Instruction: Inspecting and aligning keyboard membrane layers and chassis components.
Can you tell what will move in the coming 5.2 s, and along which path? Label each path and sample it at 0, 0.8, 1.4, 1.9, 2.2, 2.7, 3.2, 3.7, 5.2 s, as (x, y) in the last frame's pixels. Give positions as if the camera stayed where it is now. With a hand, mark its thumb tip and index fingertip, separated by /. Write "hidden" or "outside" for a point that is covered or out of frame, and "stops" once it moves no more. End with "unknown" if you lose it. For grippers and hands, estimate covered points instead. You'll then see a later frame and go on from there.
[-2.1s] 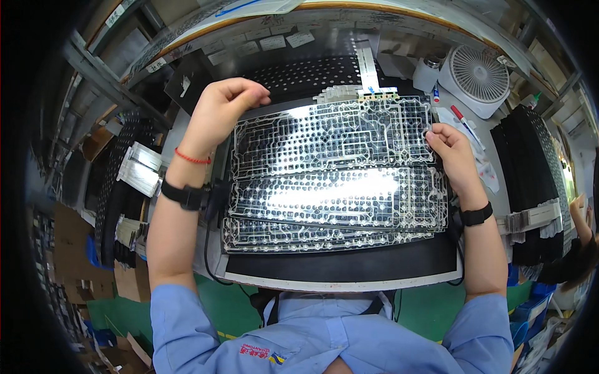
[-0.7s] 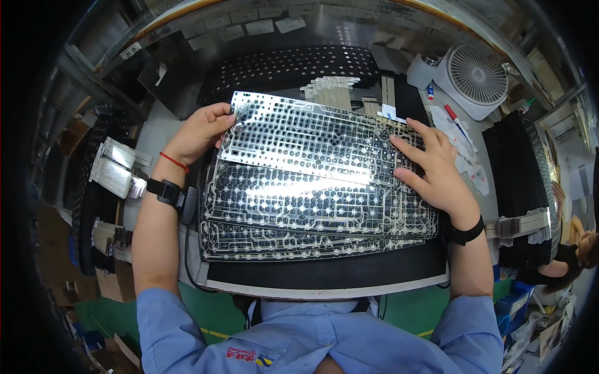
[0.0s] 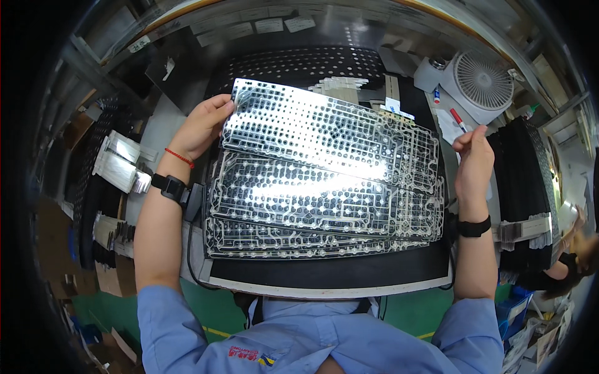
keyboard membrane sheet with black backing: (332, 134) (328, 103) (336, 129) (311, 74) (291, 67) stops
keyboard membrane sheet with black backing: (323, 199) (323, 199) (323, 199) (323, 199) (326, 191) (327, 182) (340, 149) (335, 113) (333, 114)
left hand: (233, 102)/(244, 105) (224, 92)/(233, 93) (227, 99)/(234, 91) (206, 87)/(217, 88) (212, 90)/(223, 88) (234, 99)/(252, 110) (241, 110)/(247, 115) (224, 93)/(230, 95) (221, 92)/(227, 97)
right hand: (474, 126)/(461, 132) (442, 132)/(435, 132) (444, 135)/(443, 122) (444, 136)/(441, 126) (410, 175)/(423, 163) (424, 152)/(434, 158) (442, 134)/(440, 142) (450, 131)/(442, 134) (444, 133)/(439, 141)

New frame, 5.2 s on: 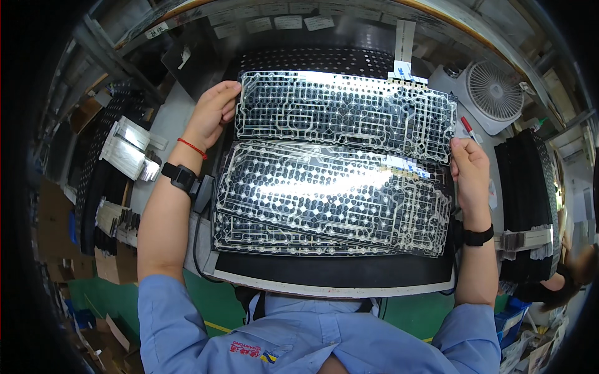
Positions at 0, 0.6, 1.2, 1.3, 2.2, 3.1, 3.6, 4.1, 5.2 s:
keyboard membrane sheet with black backing: (348, 114) (353, 121) (316, 64) (316, 64) (316, 64) (316, 64) (316, 64) hidden hidden
keyboard membrane sheet with black backing: (333, 196) (333, 196) (333, 196) (331, 192) (353, 138) (353, 93) (346, 127) (322, 77) (314, 60)
keyboard membrane sheet with black backing: hidden hidden hidden hidden (333, 189) (333, 189) (333, 189) (333, 189) (342, 109)
left hand: (237, 85)/(243, 90) (243, 87)/(250, 91) (223, 77)/(229, 76) (224, 80)/(230, 76) (256, 102)/(266, 103) (242, 93)/(249, 92) (238, 87)/(250, 80) (225, 79)/(233, 85) (246, 88)/(256, 90)
right hand: (455, 140)/(450, 148) (459, 141)/(461, 124) (419, 190)/(437, 176) (417, 196)/(440, 181) (439, 149)/(441, 147) (453, 137)/(446, 135) (446, 147)/(449, 128) (441, 151)/(445, 128) (446, 142)/(440, 139)

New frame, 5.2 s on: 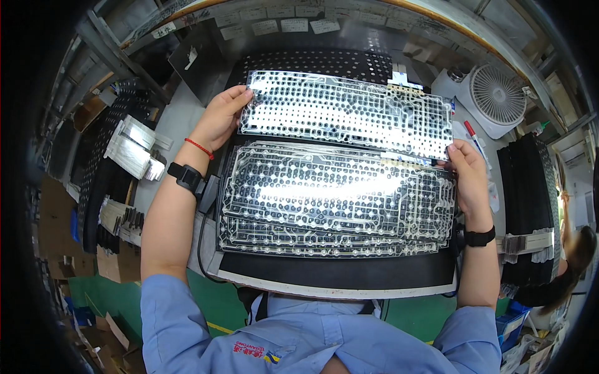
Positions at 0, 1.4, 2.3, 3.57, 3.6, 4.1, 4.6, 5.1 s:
keyboard membrane sheet with black backing: (348, 112) (319, 67) (319, 67) (319, 67) (319, 67) (319, 67) hidden hidden
keyboard membrane sheet with black backing: (339, 192) (340, 191) (354, 155) (361, 99) (356, 91) (353, 116) (324, 57) (324, 57)
keyboard membrane sheet with black backing: hidden hidden (346, 184) (346, 184) (346, 184) (346, 184) (342, 181) (351, 127)
left hand: (253, 90)/(262, 92) (229, 83)/(239, 80) (264, 111)/(271, 115) (242, 85)/(254, 88) (243, 84)/(255, 86) (249, 90)/(253, 97) (234, 84)/(246, 83) (257, 97)/(264, 100)
right hand: (449, 146)/(443, 142) (432, 185)/(432, 162) (458, 142)/(452, 138) (465, 140)/(457, 138) (466, 140)/(458, 138) (454, 148)/(458, 127) (435, 177)/(434, 146) (445, 152)/(445, 134)

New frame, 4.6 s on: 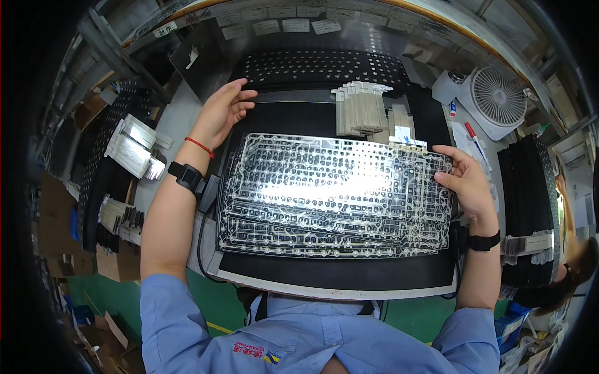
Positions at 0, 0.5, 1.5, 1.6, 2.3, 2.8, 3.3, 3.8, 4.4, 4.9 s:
keyboard membrane sheet with black backing: (343, 181) (353, 128) (358, 101) (358, 102) (353, 111) (360, 111) (361, 113) (360, 109) (360, 118) (361, 117)
left hand: (235, 84)/(247, 83) (258, 97)/(265, 100) (247, 86)/(249, 94) (245, 85)/(247, 93) (248, 87)/(248, 96) (242, 72)/(242, 60) (306, 156)/(321, 124) (302, 138)/(309, 127) (201, 60)/(205, 51) unknown
right hand: (436, 178)/(435, 147) (446, 154)/(445, 136) (455, 146)/(450, 146) (457, 146)/(452, 146) (454, 150)/(452, 138) (456, 149)/(455, 137) (453, 154)/(449, 138) (453, 153)/(449, 137) (450, 152)/(450, 137) (450, 152)/(445, 147)

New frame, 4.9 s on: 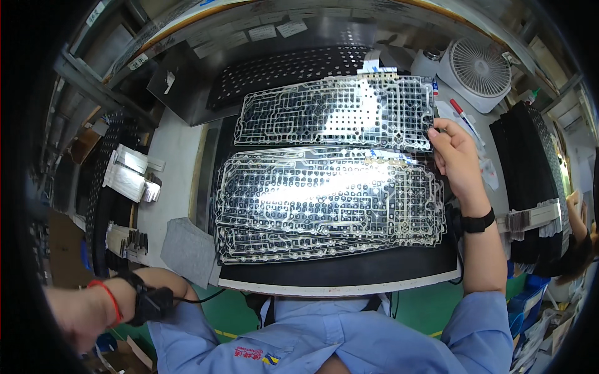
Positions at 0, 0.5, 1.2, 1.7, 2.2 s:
keyboard membrane sheet with black backing: (337, 112) (380, 118) (337, 124) (294, 72) (294, 72)
right hand: (433, 132)/(428, 127) (446, 120)/(436, 125) (441, 128)/(444, 111) (416, 165)/(421, 145) (412, 165)/(422, 146)

